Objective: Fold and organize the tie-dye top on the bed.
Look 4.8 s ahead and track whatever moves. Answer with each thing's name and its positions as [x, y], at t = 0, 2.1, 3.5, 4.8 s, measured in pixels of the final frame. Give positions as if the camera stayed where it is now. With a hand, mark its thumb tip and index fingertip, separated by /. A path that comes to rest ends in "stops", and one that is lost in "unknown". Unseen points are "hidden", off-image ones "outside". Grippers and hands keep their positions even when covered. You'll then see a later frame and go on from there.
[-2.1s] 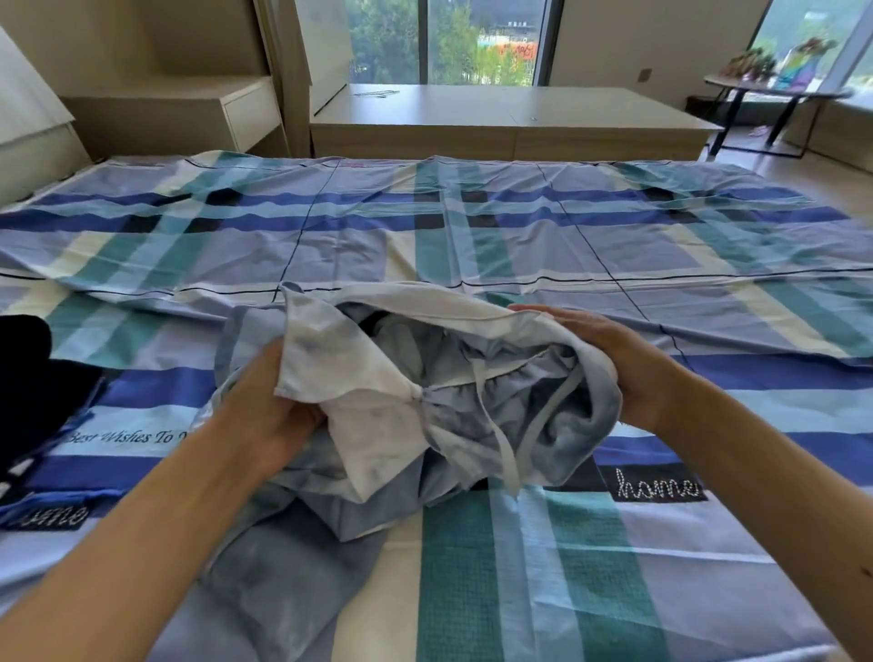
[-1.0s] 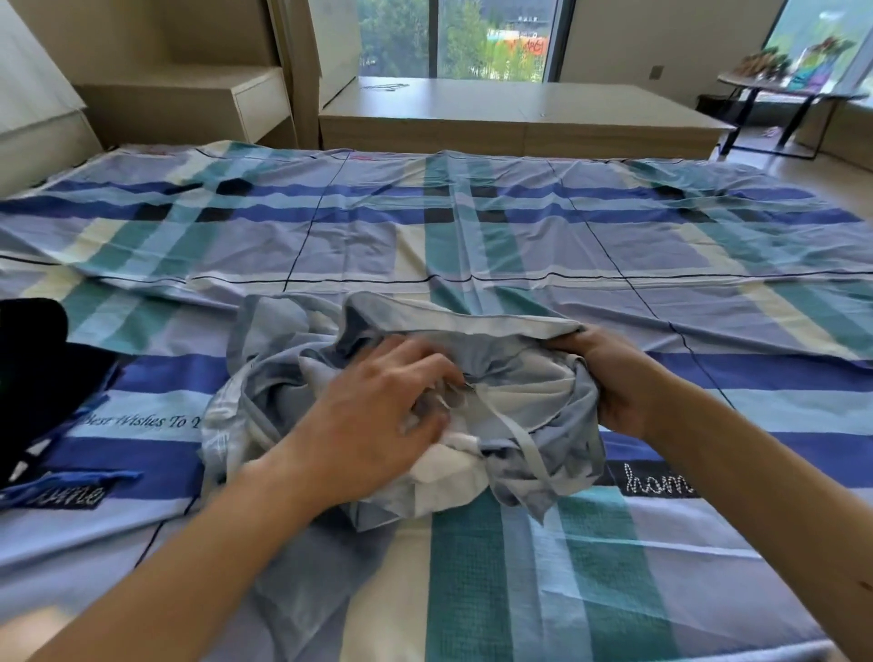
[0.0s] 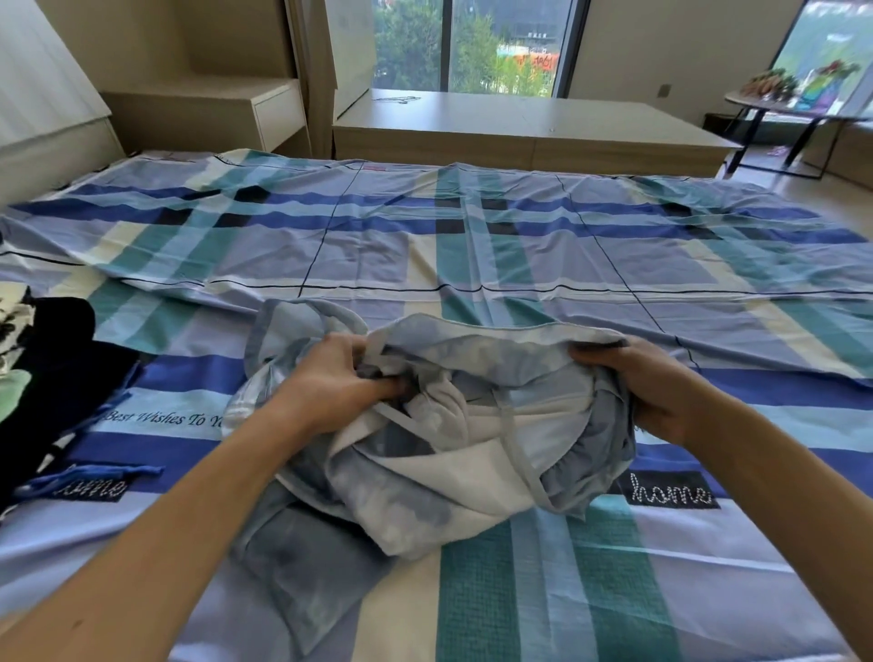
blue and white tie-dye top: [409, 450] [484, 315] [492, 166] outside
left hand: [407, 382]/[404, 370] [417, 143]/[447, 164] outside unknown
right hand: [567, 357]/[553, 350] [623, 194]/[611, 189] outside unknown

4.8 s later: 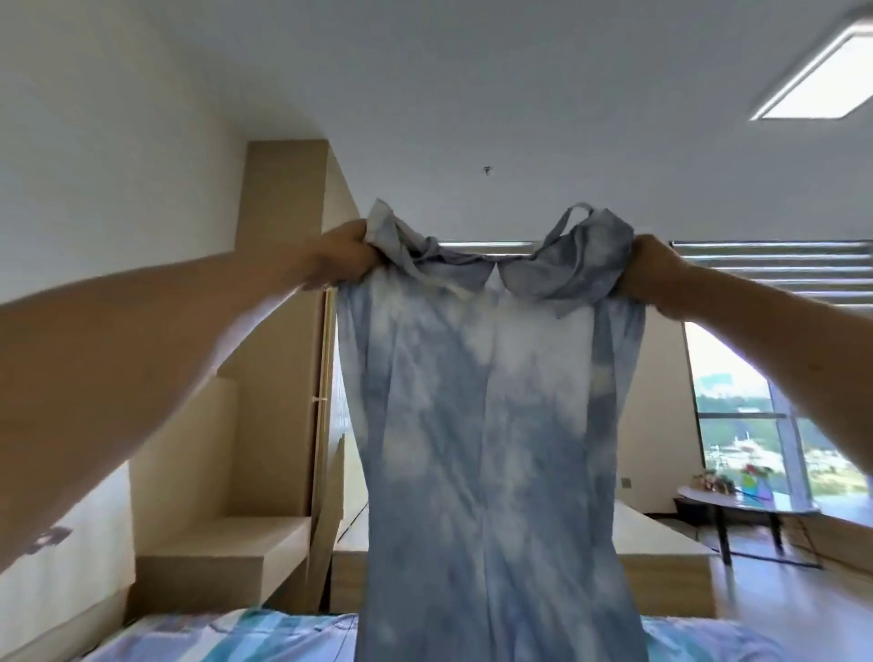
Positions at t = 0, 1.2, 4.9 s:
blue and white tie-dye top: [491, 450] outside hidden
left hand: [395, 255]/[409, 248] outside unknown
right hand: [602, 280]/[605, 274] outside unknown

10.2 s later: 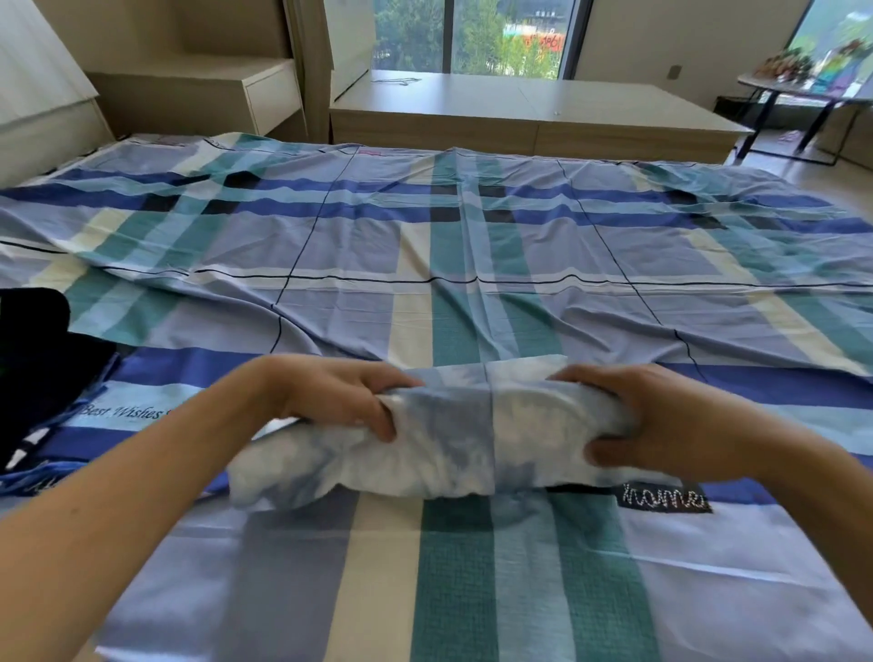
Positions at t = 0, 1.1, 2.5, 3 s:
blue and white tie-dye top: [457, 434] [452, 415] [405, 331] outside
left hand: [387, 434]/[439, 410] [431, 380]/[419, 358] [297, 312]/[276, 295] outside
right hand: [588, 454]/[542, 399] [515, 381]/[524, 357] [445, 336]/[454, 329] outside

